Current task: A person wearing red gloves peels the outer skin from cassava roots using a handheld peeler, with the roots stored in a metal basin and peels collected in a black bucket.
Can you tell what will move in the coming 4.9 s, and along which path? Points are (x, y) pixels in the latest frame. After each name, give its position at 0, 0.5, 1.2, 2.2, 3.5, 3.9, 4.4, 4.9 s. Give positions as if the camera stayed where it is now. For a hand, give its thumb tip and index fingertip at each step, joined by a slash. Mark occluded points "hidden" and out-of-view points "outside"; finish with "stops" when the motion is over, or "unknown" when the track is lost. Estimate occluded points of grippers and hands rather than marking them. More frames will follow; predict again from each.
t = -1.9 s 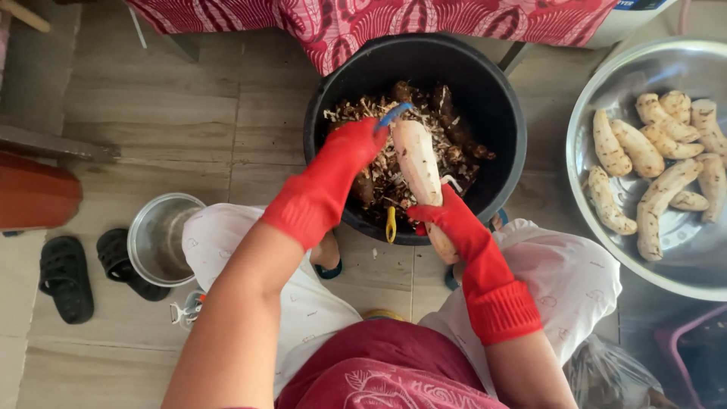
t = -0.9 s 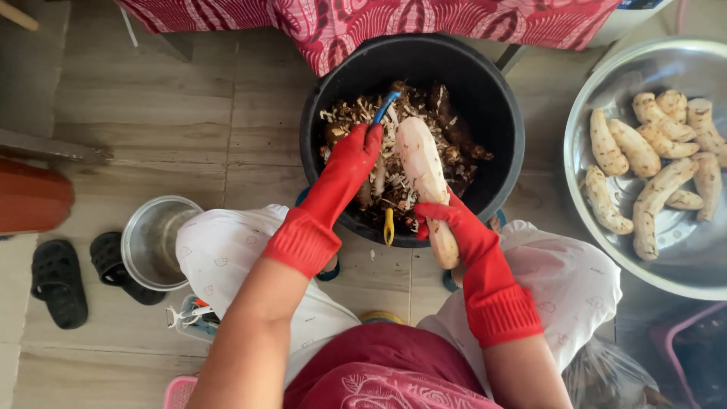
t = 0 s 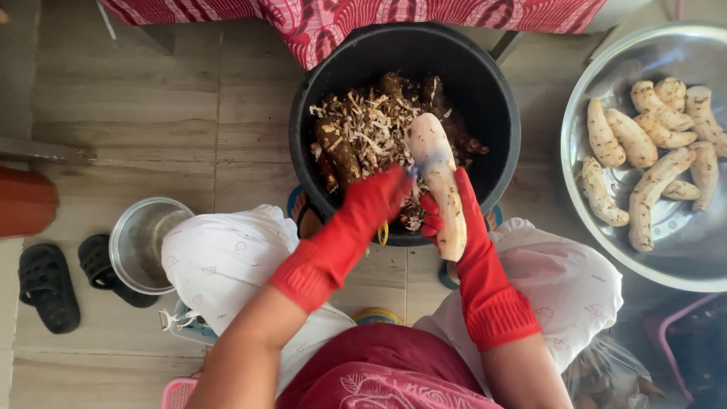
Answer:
long peeled cassava root: (440, 185) (448, 185) (465, 184) (452, 201) (443, 206) (451, 201) (434, 192) (418, 181)
blue peeler: (423, 164) (414, 151) (393, 151) stops
yellow-handled peeling knife: (383, 231) (383, 231) hidden (394, 149) (400, 151) (410, 168) (383, 171) (385, 122)
left hand: (414, 189)/(406, 181) (413, 180)/(406, 169) (390, 216)/(380, 207) (393, 168)/(390, 143) (417, 164)/(407, 123) (420, 179)/(416, 132) (407, 154)/(412, 154) (398, 133)/(385, 118)
right hand: (464, 174)/(436, 194) (473, 175)/(444, 188) (478, 170)/(444, 175) (483, 183)/(438, 209) (471, 188)/(428, 212) (481, 183)/(438, 205) (445, 209)/(413, 204) (390, 228)/(409, 178)

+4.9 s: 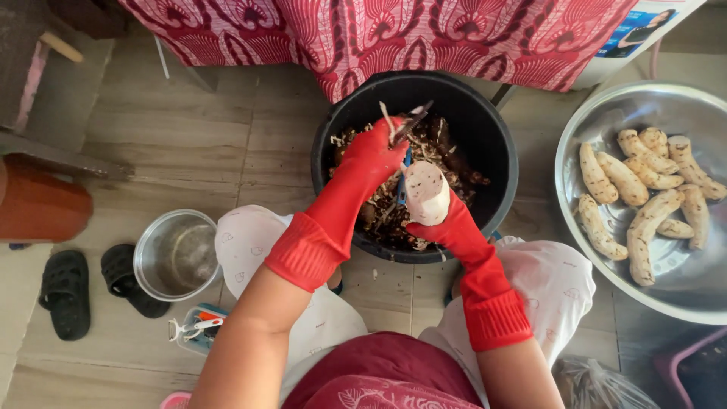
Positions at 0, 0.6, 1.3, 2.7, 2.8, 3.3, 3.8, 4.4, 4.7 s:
long peeled cassava root: (427, 194) (496, 205) (607, 203) stops
yellow-handled peeling knife: (402, 132) (356, 141) (374, 154) (358, 164) (354, 156) (333, 119) (327, 99) (352, 110) (397, 84)
thick brown cassava root: (361, 167) (361, 167) (361, 167) hidden hidden (363, 203) (357, 187) (431, 125) (468, 130)
left hand: (413, 139)/(402, 131) (378, 147)/(368, 133) (387, 159)/(383, 146) (361, 166)/(363, 152) (350, 152)/(359, 152) (338, 125)/(329, 123) (330, 109)/(323, 88) (352, 103)/(348, 66) (420, 103)/(412, 40)
right hand: (403, 228)/(420, 187) (510, 180)/(509, 184) (428, 158)/(415, 136) (422, 224)/(423, 204) (409, 228)/(410, 209) (356, 225)/(370, 221) (346, 200)/(354, 208) (397, 163)/(400, 130) (430, 157)/(437, 130)

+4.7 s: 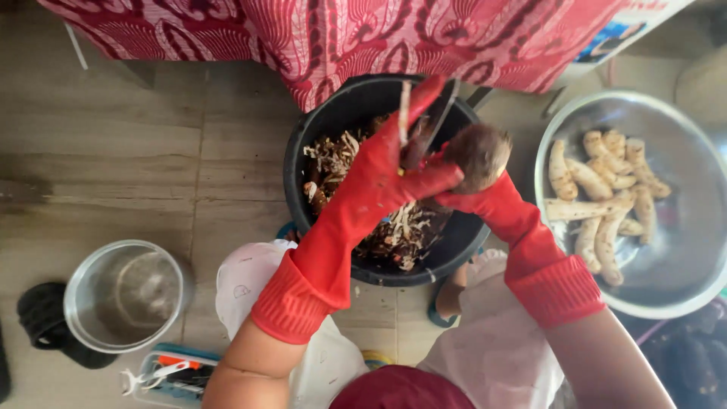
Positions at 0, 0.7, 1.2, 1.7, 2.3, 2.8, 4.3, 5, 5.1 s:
blue peeler: hidden hidden hidden hidden hidden hidden (391, 173) (435, 161) (439, 166)
yellow-handled peeling knife: (423, 139) (454, 141) (447, 141) (449, 142) (456, 146) (441, 135) (351, 210) stops
thick brown cassava root: (470, 160) (460, 178) (462, 168) (459, 165) (454, 170) (454, 151) (483, 154) (514, 136) (509, 139)
left hand: (454, 168)/(439, 84) (478, 198)/(480, 103) (471, 182)/(470, 105) (469, 172)/(475, 109) (466, 173)/(477, 115) (453, 156)/(464, 111) (394, 209)/(379, 178) (416, 191)/(425, 174) (420, 191)/(430, 186)
right hand: (436, 196)/(440, 162) (437, 186)/(443, 154) (438, 184)/(449, 151) (429, 175)/(445, 140) (439, 177)/(462, 143) (419, 169)/(447, 135) (489, 152)/(473, 154) (538, 139)/(491, 122) (531, 145)/(485, 127)

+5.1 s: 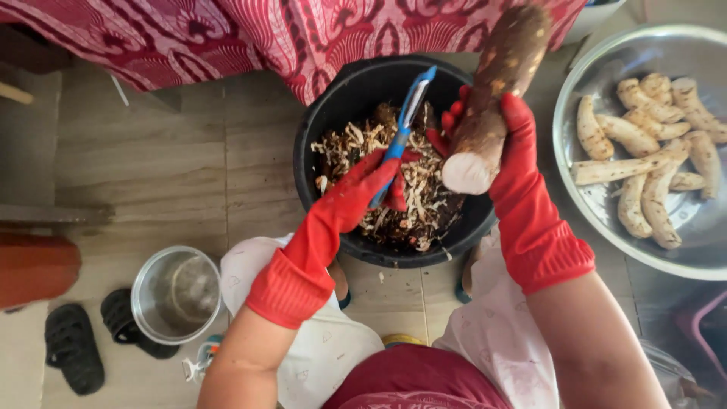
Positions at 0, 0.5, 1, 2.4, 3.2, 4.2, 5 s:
blue peeler: (402, 134) (357, 121) (405, 150) (432, 215) (375, 159) stops
thick brown cassava root: (496, 100) (410, 165) (430, 178) (439, 206) (435, 212) (425, 203) (429, 210)
left hand: (398, 163)/(413, 158) (380, 134)/(379, 133) (393, 180)/(392, 168) (410, 227)/(408, 211) (375, 176)/(365, 171) (368, 182)/(363, 178) (372, 182)/(370, 180)
right hand: (508, 100)/(462, 91) (401, 188)/(405, 150) (420, 210)/(432, 174) (412, 242)/(439, 195) (410, 242)/(441, 194) (407, 248)/(434, 196) (419, 249)/(437, 200)

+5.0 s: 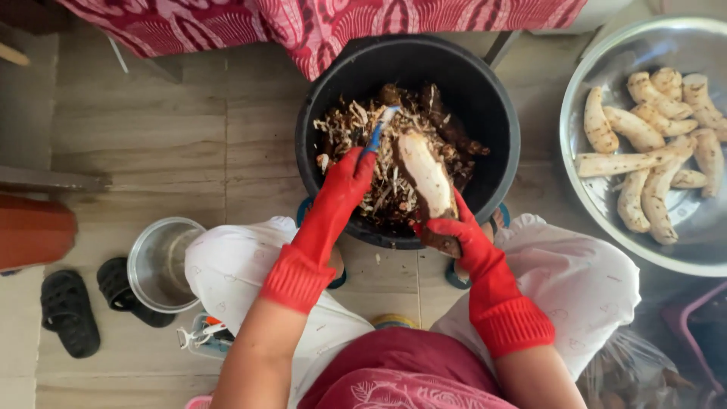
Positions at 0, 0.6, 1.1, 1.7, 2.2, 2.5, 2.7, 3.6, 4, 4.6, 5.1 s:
blue peeler: (376, 135) (395, 151) (397, 165) (360, 148) (374, 150) (416, 185) (362, 129) (379, 139) (369, 160) (360, 79) (349, 69)
thick brown cassava root: (429, 190) (429, 193) (431, 193) (424, 194) (424, 188) (432, 191) (430, 195) (434, 193) (430, 196) (418, 141) (404, 125)
left hand: (374, 159)/(371, 158) (382, 167)/(375, 158) (386, 181)/(378, 165) (363, 166)/(355, 160) (378, 179)/(373, 167) (399, 203)/(394, 187) (365, 151)/(357, 147) (378, 160)/(369, 156) (366, 167)/(359, 161) (378, 69)/(374, 86) (369, 56)/(365, 69)
right hand: (416, 228)/(438, 180) (408, 238)/(435, 180) (427, 220)/(436, 183) (429, 229)/(436, 184) (441, 215)/(429, 194) (449, 209)/(426, 206) (451, 212)/(425, 210) (454, 211)/(427, 210) (451, 220)/(424, 210) (402, 154)/(410, 115) (391, 140)/(405, 107)

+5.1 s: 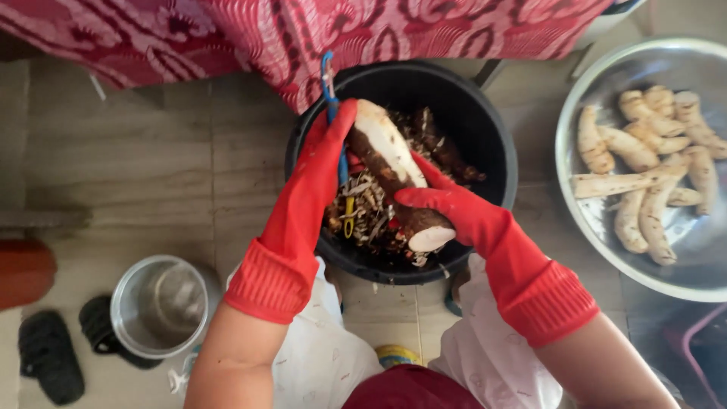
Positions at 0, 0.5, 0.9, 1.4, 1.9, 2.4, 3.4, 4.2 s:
blue peeler: (335, 116) (339, 107) (340, 105) (340, 103) (341, 109) (370, 83) (429, 198) (353, 153)
thick brown cassava root: (396, 174) (398, 169) (398, 167) (399, 166) (398, 170) (414, 162) (441, 188) (440, 202)
left hand: (356, 105)/(352, 111) (341, 94)/(353, 92) (345, 96)/(357, 90) (342, 97)/(360, 89) (353, 99)/(361, 93) (373, 119)/(366, 101) (411, 211)/(410, 197) (363, 167)/(352, 167)
right hand: (383, 198)/(396, 153) (380, 200)/(394, 147) (379, 201)/(394, 146) (403, 197)/(402, 146) (372, 198)/(390, 144) (388, 193)/(413, 137) (429, 214)/(442, 167) (436, 223)/(440, 181)

